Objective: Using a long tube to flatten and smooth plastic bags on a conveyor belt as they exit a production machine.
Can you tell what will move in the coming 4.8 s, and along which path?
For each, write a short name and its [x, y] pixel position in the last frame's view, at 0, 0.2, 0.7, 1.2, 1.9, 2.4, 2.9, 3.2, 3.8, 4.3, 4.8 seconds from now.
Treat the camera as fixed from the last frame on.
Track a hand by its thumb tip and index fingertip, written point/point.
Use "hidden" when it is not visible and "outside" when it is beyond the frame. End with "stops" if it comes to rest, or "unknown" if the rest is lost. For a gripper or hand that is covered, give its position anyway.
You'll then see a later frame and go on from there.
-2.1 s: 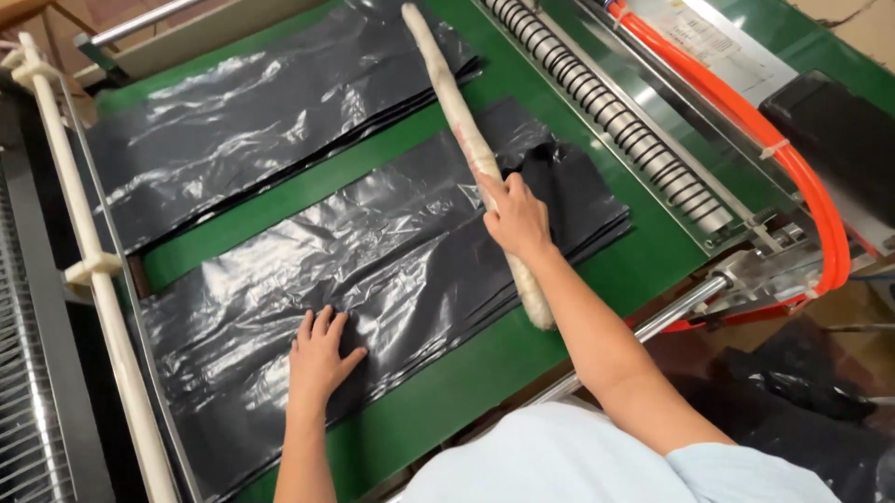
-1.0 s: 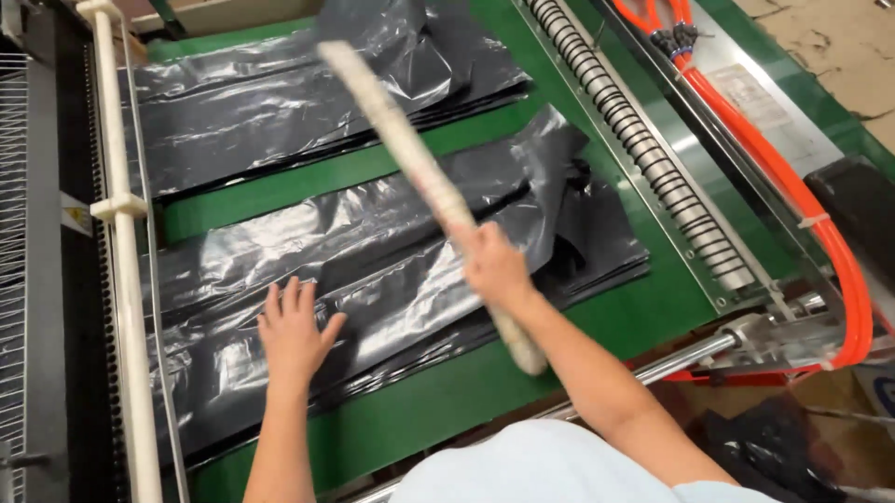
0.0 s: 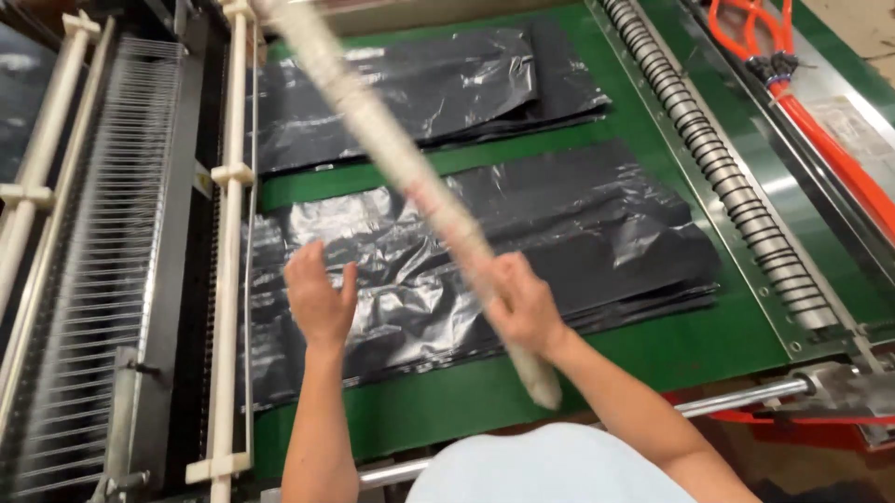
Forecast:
long white wrapped tube with red writing: [413, 179] [288, 271] [545, 173] [584, 165] [317, 243] [351, 254] [355, 243] [414, 211] [363, 224] [337, 248] [563, 189]
left hand: [352, 264]/[322, 243] [332, 264]/[300, 247] [403, 305]/[383, 270] [424, 335]/[413, 291] [316, 267]/[284, 247] [341, 270]/[315, 246] [356, 271]/[324, 244] [360, 272]/[327, 244] [352, 266]/[332, 250] [345, 276]/[323, 250] [446, 346]/[445, 311]
right hand: [496, 299]/[481, 270] [461, 361]/[428, 333] [551, 246]/[558, 221] [577, 238]/[583, 202] [468, 349]/[439, 323] [473, 338]/[439, 311] [469, 338]/[444, 301] [484, 303]/[474, 262] [466, 329]/[450, 296] [452, 350]/[427, 318] [557, 245]/[564, 217]

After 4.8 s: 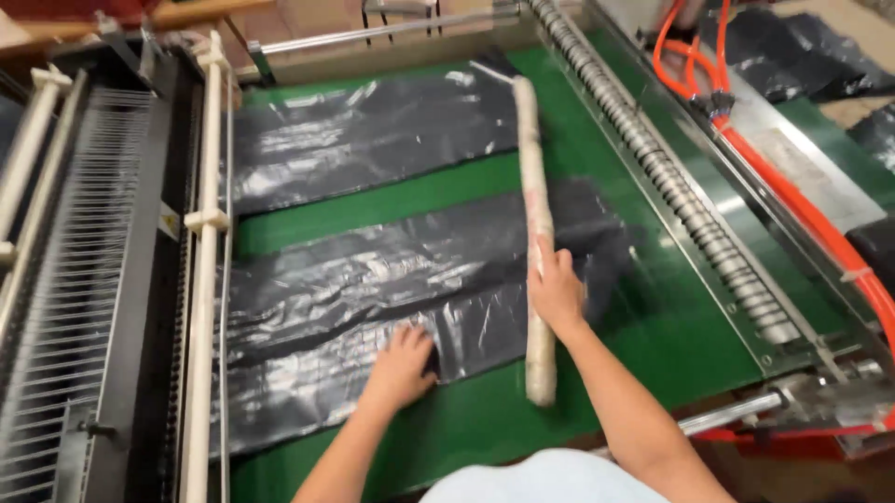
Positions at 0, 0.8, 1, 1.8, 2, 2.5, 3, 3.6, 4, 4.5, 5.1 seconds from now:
long white wrapped tube with red writing: [537, 217] [481, 199] [448, 202] [303, 293] [382, 248] [528, 208] [333, 265] [381, 254] [544, 206] [456, 210] [353, 276]
left hand: [432, 379]/[429, 343] [435, 378]/[447, 372] [437, 379]/[447, 371] [302, 317]/[279, 299] [351, 319]/[327, 296] [404, 350]/[381, 323] [323, 316]/[291, 284] [348, 307]/[318, 287] [399, 341]/[378, 318] [371, 309]/[339, 286] [344, 317]/[315, 290]
right hand: [535, 271]/[540, 243] [513, 281]/[510, 245] [500, 298]/[491, 259] [434, 383]/[406, 353] [456, 325]/[441, 295] [537, 270]/[540, 238] [458, 359]/[434, 324] [456, 333]/[437, 306] [541, 265]/[543, 239] [486, 298]/[483, 268] [444, 359]/[421, 336]

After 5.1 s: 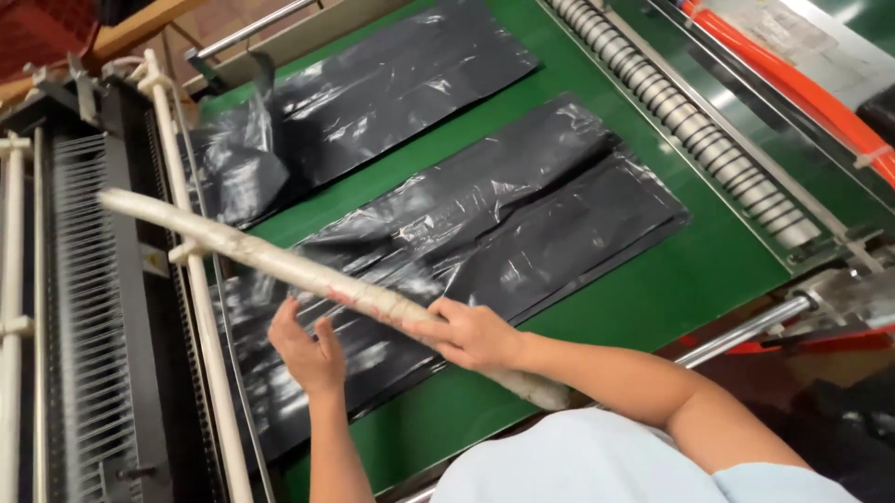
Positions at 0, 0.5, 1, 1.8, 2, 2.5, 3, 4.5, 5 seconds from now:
long white wrapped tube with red writing: [324, 284] [508, 164] [448, 183] [321, 273] [457, 182] [488, 156] [271, 314] [505, 154] [373, 207]
left hand: [327, 325]/[297, 303] [388, 330]/[363, 308] [366, 316]/[346, 298] [316, 324]/[296, 303] [363, 318]/[338, 305] [389, 321]/[361, 301] [305, 338]/[268, 317] [403, 337]/[375, 312] [302, 327]/[267, 320]
right hand: [436, 342]/[407, 325] [518, 224]/[509, 189] [482, 255]/[490, 255] [434, 336]/[403, 317] [487, 249]/[480, 226] [510, 226]/[500, 192] [426, 379]/[390, 359] [532, 213]/[532, 179] [450, 328]/[437, 295]

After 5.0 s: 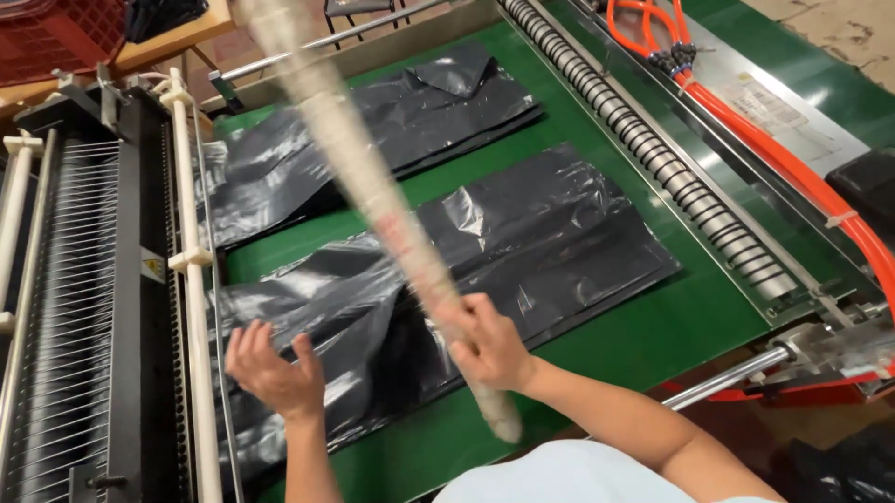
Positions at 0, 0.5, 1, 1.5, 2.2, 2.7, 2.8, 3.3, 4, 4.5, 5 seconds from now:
long white wrapped tube with red writing: [389, 224] [508, 196] [517, 196] [275, 331] [488, 196] [487, 202] [474, 197] [269, 380] [525, 182] [489, 182] [242, 355]
left hand: [306, 335]/[271, 325] [393, 356]/[365, 328] [436, 388]/[427, 350] [291, 355]/[268, 325] [384, 350]/[355, 325] [390, 359]/[365, 334] [373, 343]/[349, 320] [275, 347]/[254, 328] [396, 373]/[372, 334] [364, 333]/[338, 312] [268, 380]/[242, 341]
right hand: [453, 346]/[442, 313] [518, 259]/[513, 234] [526, 259]/[521, 232] [422, 394]/[393, 377] [509, 261]/[502, 233] [505, 266]/[496, 235] [497, 275]/[485, 240] [430, 406]/[396, 402] [533, 245]/[531, 219] [510, 263]/[502, 232] [426, 417]/[395, 407]

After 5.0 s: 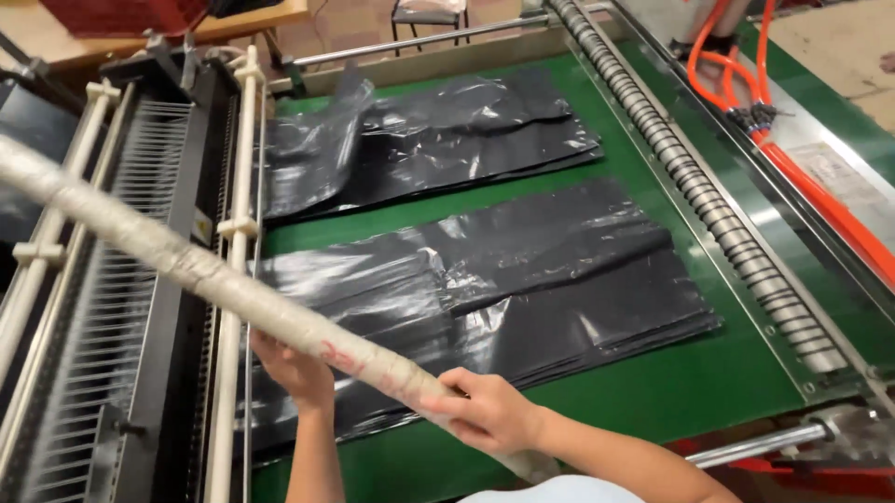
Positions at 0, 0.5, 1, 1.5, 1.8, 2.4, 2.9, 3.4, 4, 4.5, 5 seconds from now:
long white wrapped tube with red writing: [291, 324] [561, 236] [553, 222] [397, 225] [344, 313] [343, 296] [373, 297] [408, 272] [360, 302] [576, 225] [567, 225]
left hand: [309, 353]/[286, 311] [411, 359]/[389, 322] [422, 376]/[410, 348] [332, 317]/[308, 301] [324, 323]/[294, 310] [353, 322]/[331, 305] [360, 317]/[339, 292] [326, 314]/[310, 299] [336, 316]/[324, 303] [448, 394]/[443, 350] [455, 392]/[449, 353]
right hand: [453, 419]/[427, 404] [564, 282]/[561, 253] [561, 282]/[560, 252] [496, 364]/[481, 333] [468, 393]/[442, 375] [465, 394]/[443, 364] [471, 378]/[453, 353] [477, 360]/[459, 329] [457, 387]/[434, 359] [568, 275]/[573, 250] [556, 293]/[567, 265]

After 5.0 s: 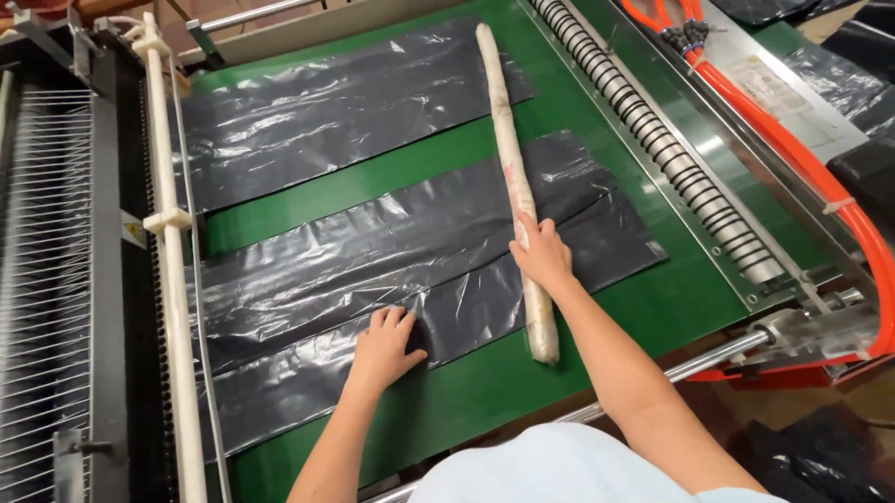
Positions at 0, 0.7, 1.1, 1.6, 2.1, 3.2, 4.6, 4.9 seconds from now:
long white wrapped tube with red writing: [513, 175] [347, 229] [276, 303] [438, 200] [503, 176] [401, 217] [609, 169] [477, 168]
left hand: [422, 357]/[411, 320] [319, 300]/[287, 275] [260, 323]/[218, 301] [350, 308]/[324, 288] [382, 322]/[357, 299] [330, 297]/[304, 289] [579, 182]/[561, 166] [601, 342]/[626, 309]
right hand: [511, 245]/[518, 216] [438, 336]/[419, 295] [425, 385]/[386, 359] [465, 265]/[465, 253] [510, 249]/[508, 215] [452, 289]/[438, 259] [633, 310]/[640, 250] [581, 341]/[560, 293]

